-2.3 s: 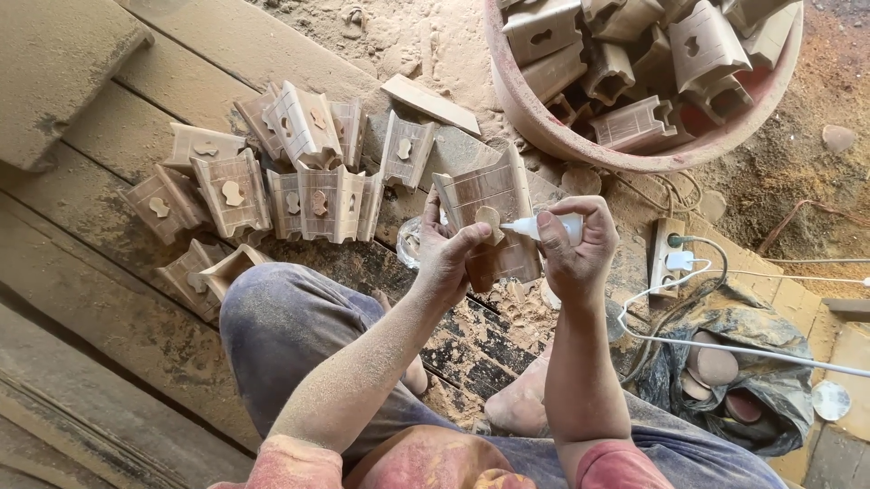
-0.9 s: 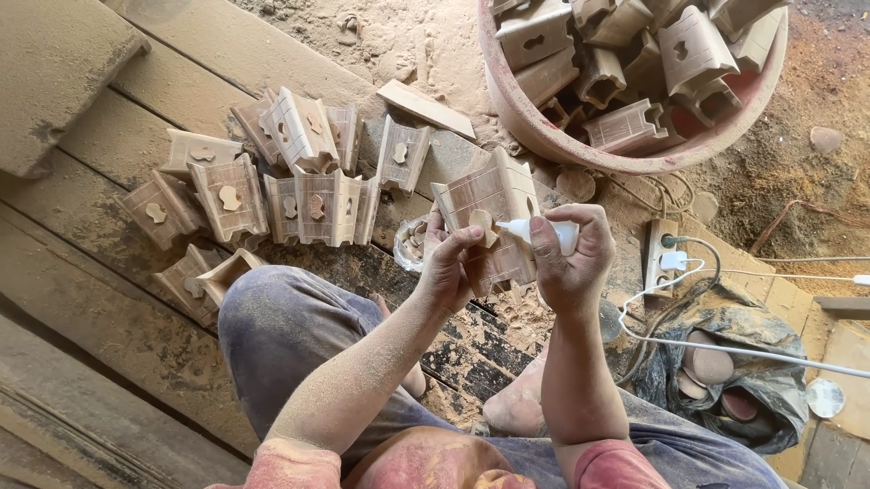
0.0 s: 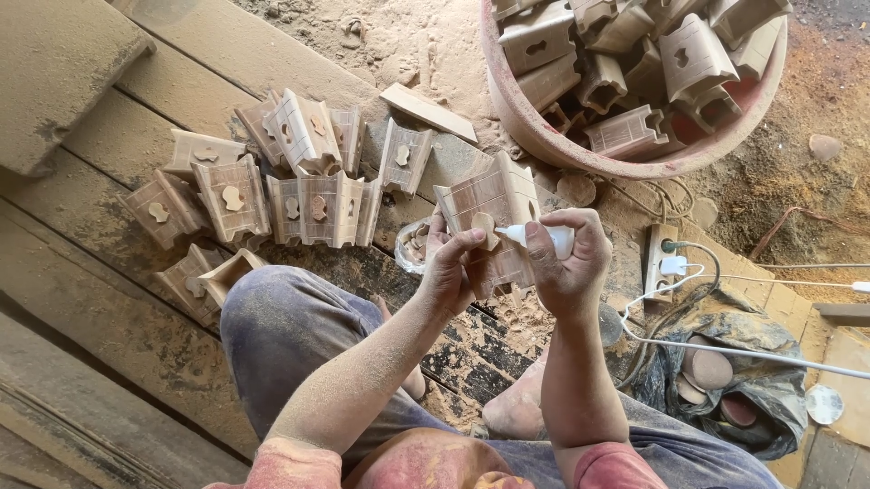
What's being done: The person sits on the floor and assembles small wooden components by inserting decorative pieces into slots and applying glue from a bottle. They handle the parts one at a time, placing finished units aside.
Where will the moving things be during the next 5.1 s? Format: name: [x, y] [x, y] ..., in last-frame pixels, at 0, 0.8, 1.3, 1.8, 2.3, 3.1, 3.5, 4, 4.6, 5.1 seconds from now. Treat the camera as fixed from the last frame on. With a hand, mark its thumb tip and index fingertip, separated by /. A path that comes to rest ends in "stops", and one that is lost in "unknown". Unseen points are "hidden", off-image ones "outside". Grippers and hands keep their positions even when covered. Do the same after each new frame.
carved wooden holder: [491, 224] [493, 226] [498, 228] [499, 230] [500, 233] stops
white glue bottle: [541, 238] [546, 240] [560, 232] [559, 235] [557, 237] [556, 241] [553, 247] [554, 249] [556, 251] [576, 248]
left hand: [485, 232]/[463, 203] [484, 233]/[464, 207] [480, 239]/[468, 216] [483, 240]/[471, 210] [491, 245]/[472, 208] [499, 252]/[469, 196] [498, 255]/[465, 184] [501, 259]/[464, 186] [504, 261]/[467, 190] [498, 256]/[465, 188]
right hand: [530, 221]/[544, 222] [545, 222]/[557, 225] [576, 220]/[583, 222] [569, 222]/[579, 223] [566, 220]/[577, 223] [574, 221]/[586, 226] [561, 225]/[578, 233] [554, 231]/[571, 236] [557, 230]/[578, 236] [595, 229]/[611, 236]

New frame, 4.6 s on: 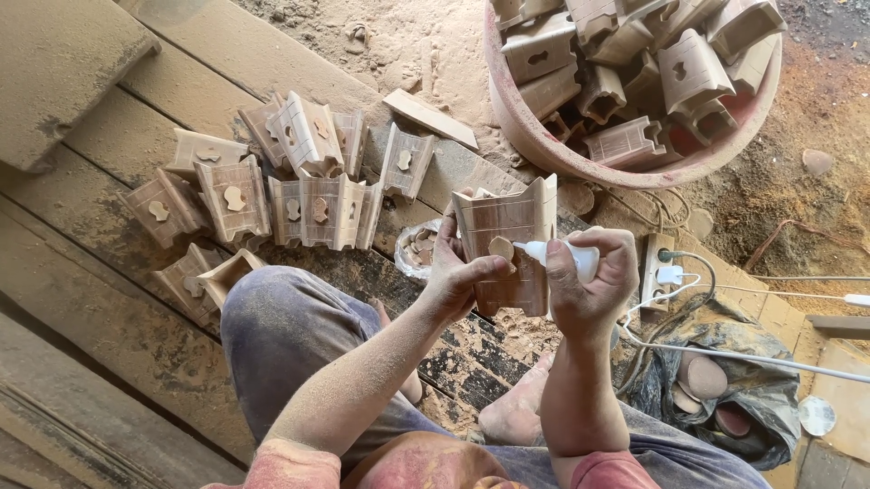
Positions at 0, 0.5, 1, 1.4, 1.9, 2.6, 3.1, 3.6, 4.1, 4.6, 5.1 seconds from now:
carved wooden holder: [506, 244] [505, 243] [504, 243] [496, 229] [497, 219] [502, 213] [510, 213] [517, 219] [327, 113] [155, 202] [174, 219]
white glue bottle: [559, 257] [578, 254] [586, 254] [595, 239] [603, 235] [611, 234] [615, 233] [617, 232] [645, 206] [612, 193] [538, 170]
left hand: [506, 266]/[471, 195] [501, 260]/[469, 192] [505, 260]/[469, 191] [501, 242]/[455, 185] [470, 233]/[444, 188] [488, 225]/[446, 187] [482, 226]/[454, 188] [480, 239]/[471, 187] [277, 142]/[254, 77] [113, 217]/[101, 191] [144, 222]/[127, 200]
right hand: [560, 236]/[580, 242] [598, 236]/[613, 242] [606, 239]/[622, 247] [622, 227]/[633, 230] [630, 225]/[638, 229] [642, 222]/[651, 223] [646, 225]/[655, 226] [650, 224]/[661, 224] [669, 214]/[679, 212] [608, 187]/[629, 174] [532, 181]/[540, 176]

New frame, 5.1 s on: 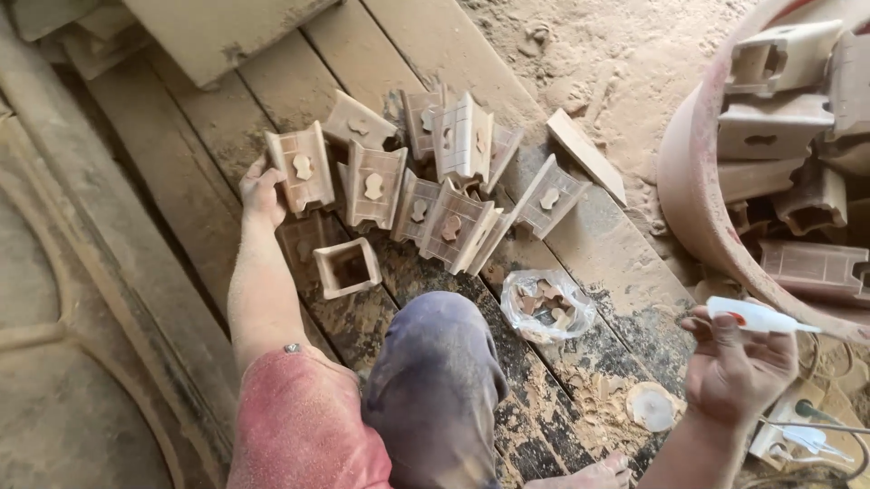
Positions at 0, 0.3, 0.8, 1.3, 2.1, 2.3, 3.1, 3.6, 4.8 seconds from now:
carved wooden holder: [300, 168] [294, 172] [303, 166] [323, 172] stops
white glue bottle: [754, 316] [707, 296] [615, 328] [603, 327] [603, 327] [603, 327] [603, 327] [603, 327] hidden
carved wooden holder: [813, 272] [813, 272] [813, 272] [813, 272] [813, 272] [823, 260] [845, 292] [677, 226] [713, 332]
left hand: [282, 173]/[274, 147] [279, 182]/[264, 176] [285, 178]/[272, 155] [455, 127]/[459, 105] [606, 326]/[614, 319] [624, 326]/[634, 320] [866, 345]/[794, 207] [732, 308]/[723, 215] [747, 393]/[749, 352]
right hand: [726, 314]/[741, 313] [684, 293]/[696, 293] [604, 330]/[609, 323] [636, 378]/[640, 368] [756, 291]/[763, 303] [858, 266]/outside outside [642, 369]/[646, 358] [765, 383]/[800, 387]

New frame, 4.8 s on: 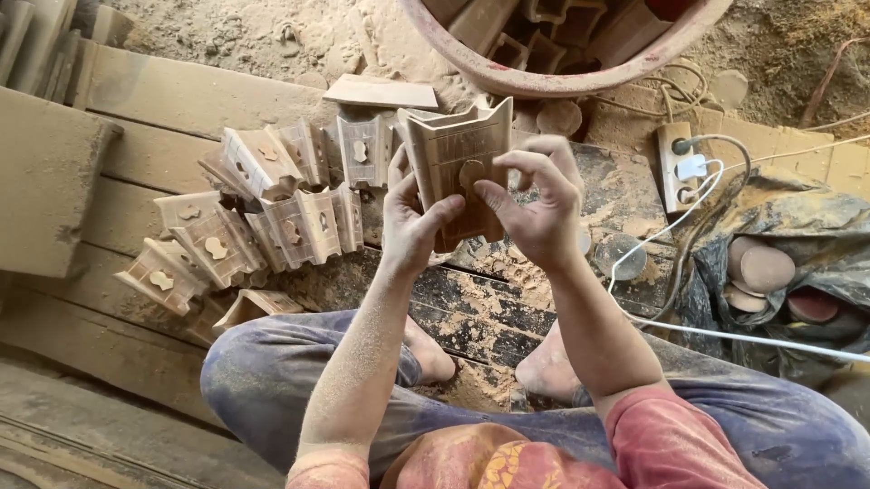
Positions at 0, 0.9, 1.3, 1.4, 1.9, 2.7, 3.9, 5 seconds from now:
white glue bottle: hidden hidden hidden hidden hidden hidden [491, 213] [511, 150]
carved wooden holder: [459, 170] [453, 177] [452, 178] [452, 178] [454, 177] [453, 178] [428, 173] [430, 177]
small decorative wooden insert: [474, 179] [453, 191] [453, 193] [453, 193] [457, 193] [455, 192] [430, 174] [423, 186]
left hand: [463, 201]/[454, 169] [461, 186]/[454, 185] [450, 180]/[451, 182] [460, 189]/[455, 183] [466, 202]/[452, 186] [469, 201]/[456, 181] [436, 176]/[424, 165] [445, 195]/[429, 181]
right hand: [475, 182]/[496, 166] [457, 216]/[471, 191] [460, 212]/[475, 199] [460, 211]/[475, 199] [448, 213]/[473, 174] [458, 208]/[468, 176] [486, 223]/[485, 208] [532, 152]/[538, 130]

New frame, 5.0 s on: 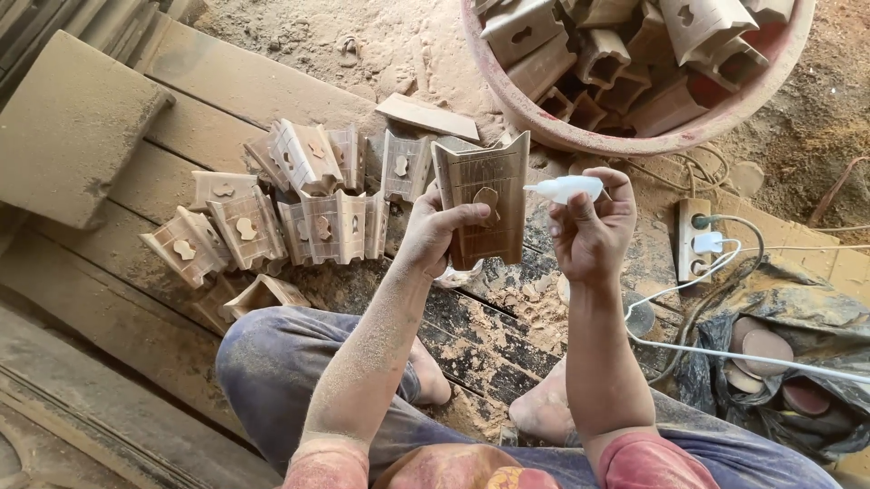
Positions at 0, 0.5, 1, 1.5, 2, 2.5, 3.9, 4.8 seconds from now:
white glue bottle: [568, 189] [559, 200] [557, 204] [558, 207] [560, 209] [571, 204] [529, 213] [528, 216]
carved wooden holder: [483, 200] [492, 204] [495, 205] [499, 208] [501, 208] [498, 203] [478, 191] [476, 192]
small decorative wooden insert: [487, 205] [493, 206] [496, 209] [499, 212] [501, 212] [496, 206] [498, 190] [499, 190]
left hand: [507, 217]/[491, 202] [502, 216]/[488, 205] [502, 215]/[492, 206] [504, 214]/[497, 205] [506, 213]/[501, 205] [501, 207]/[495, 201] [468, 178]/[475, 203] [475, 183]/[478, 212]
right hand: [586, 195]/[593, 177] [569, 197]/[582, 177] [558, 200]/[579, 180] [556, 202]/[581, 182] [555, 204]/[582, 186] [575, 201]/[605, 183] [515, 217]/[552, 206] [507, 215]/[542, 206]

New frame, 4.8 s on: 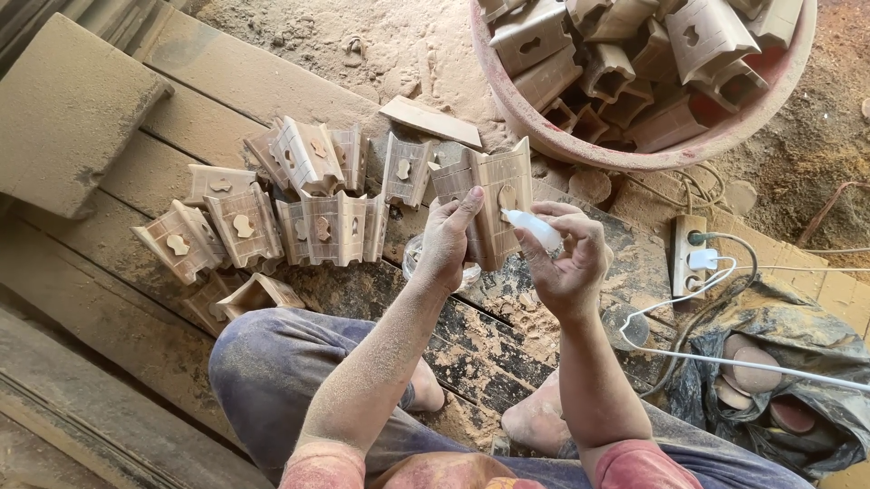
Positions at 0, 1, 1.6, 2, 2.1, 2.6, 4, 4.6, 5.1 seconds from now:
white glue bottle: [537, 230] [603, 187] [601, 187] [611, 181] [612, 178] [545, 228] [535, 247] stops
carved wooden holder: [484, 202] [483, 204] [481, 204] [484, 205] [486, 206] [310, 190] [181, 350] [196, 337] [196, 337]
small decorative wooden insert: [507, 201] [500, 202] [502, 203] [503, 203] [502, 206] [304, 199] [160, 341] [194, 343] hidden
left hand: [483, 193]/[484, 222] [474, 181]/[470, 202] [473, 182]/[463, 207] [477, 183]/[468, 206] [475, 185]/[466, 207] [301, 191]/[284, 207] [174, 366]/[175, 369] unknown
right hand: [516, 228]/[551, 221] [619, 191]/[619, 194] [606, 193]/[621, 195] [604, 189]/[627, 173] [603, 186]/[626, 171] [533, 229]/[548, 223] [565, 257]/[580, 237] [603, 75]/[622, 65] [592, 66]/[605, 50]

